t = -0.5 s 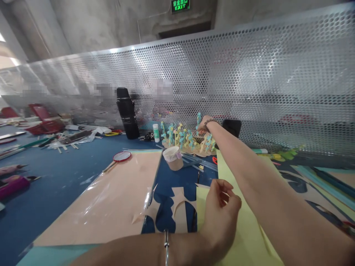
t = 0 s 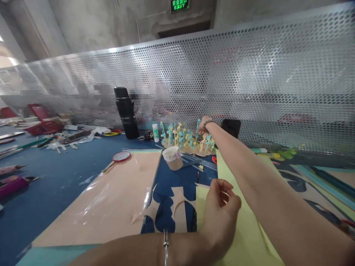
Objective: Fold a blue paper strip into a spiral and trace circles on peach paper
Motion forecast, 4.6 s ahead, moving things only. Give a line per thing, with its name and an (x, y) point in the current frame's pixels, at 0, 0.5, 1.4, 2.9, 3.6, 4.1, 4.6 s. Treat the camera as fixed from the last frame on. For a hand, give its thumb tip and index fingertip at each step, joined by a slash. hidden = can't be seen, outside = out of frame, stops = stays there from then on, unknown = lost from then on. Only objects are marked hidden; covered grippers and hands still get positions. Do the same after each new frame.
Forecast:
blue paper spiral: (199, 125) hidden hidden hidden hidden (202, 130) (199, 134)
left hand: (236, 196)/(232, 191) (238, 198)/(234, 193) (237, 204)/(235, 194) stops

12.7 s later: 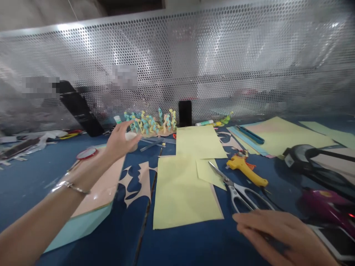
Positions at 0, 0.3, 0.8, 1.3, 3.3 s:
yellow paper sheet: (184, 190) (184, 190) (179, 186) (177, 181) hidden
peach paper sheet with circular cutouts: (217, 202) (217, 202) (217, 202) (217, 202) (188, 204)
left hand: (143, 139)/(136, 124) (168, 170)/(167, 152) (164, 159)/(164, 153) (159, 148)/(159, 148) (168, 160)/(170, 163)
right hand: (246, 230)/(230, 218) (238, 230)/(220, 215) (228, 207)/(214, 195) (234, 200)/(219, 192) unknown

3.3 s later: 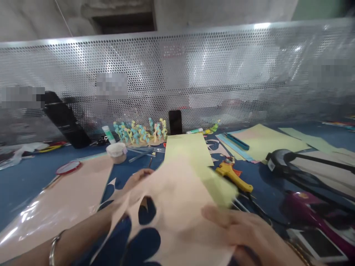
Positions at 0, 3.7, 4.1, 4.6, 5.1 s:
peach paper sheet with circular cutouts: (175, 218) (159, 214) stops
bunch of clear hot glue sticks: (147, 151) (147, 151) (149, 149) (140, 148) (131, 147)
left hand: (156, 171)/(159, 174) (155, 137)/(158, 134) (143, 150)/(146, 149) (135, 136)/(137, 133) (135, 137)/(138, 135)

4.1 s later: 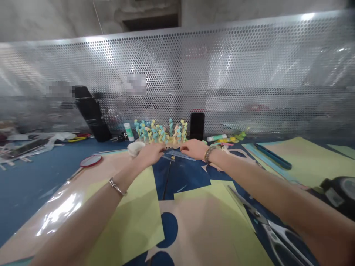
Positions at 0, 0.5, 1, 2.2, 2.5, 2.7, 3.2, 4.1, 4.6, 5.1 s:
bunch of clear hot glue sticks: (176, 154) (167, 152) (159, 149) (180, 148) (182, 149) (183, 148) (184, 153) (176, 150) (178, 125) (227, 118)
left hand: (164, 152)/(166, 152) (158, 137)/(160, 133) (158, 138)/(161, 135) (182, 142)/(189, 138) (170, 132)/(180, 129) (160, 127)/(169, 123) (169, 131)/(177, 126) (158, 126)/(163, 133) (178, 115)/(187, 116) (182, 161)/(181, 155)

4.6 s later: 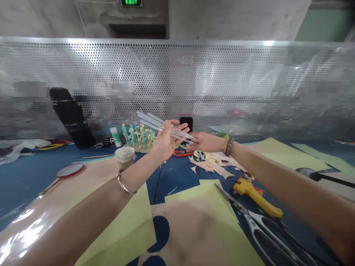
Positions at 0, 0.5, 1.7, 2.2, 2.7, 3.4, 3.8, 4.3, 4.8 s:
bunch of clear hot glue sticks: (168, 129) (212, 123) (165, 168) (165, 168) (166, 168) (166, 168) (165, 167) (206, 131) (217, 141)
green and white glue stick: (204, 141) (204, 141) (198, 139) (197, 132) stops
left hand: (168, 120)/(176, 121) (173, 163)/(171, 159) (167, 162)/(174, 163) (166, 162)/(174, 164) (166, 162)/(174, 163) (166, 161)/(174, 164) (167, 161)/(175, 163) (176, 165)/(174, 157) (174, 165)/(175, 158)
right hand: (188, 150)/(186, 145) (223, 128)/(231, 133) (199, 142)/(198, 139) (194, 141)/(194, 140) unknown

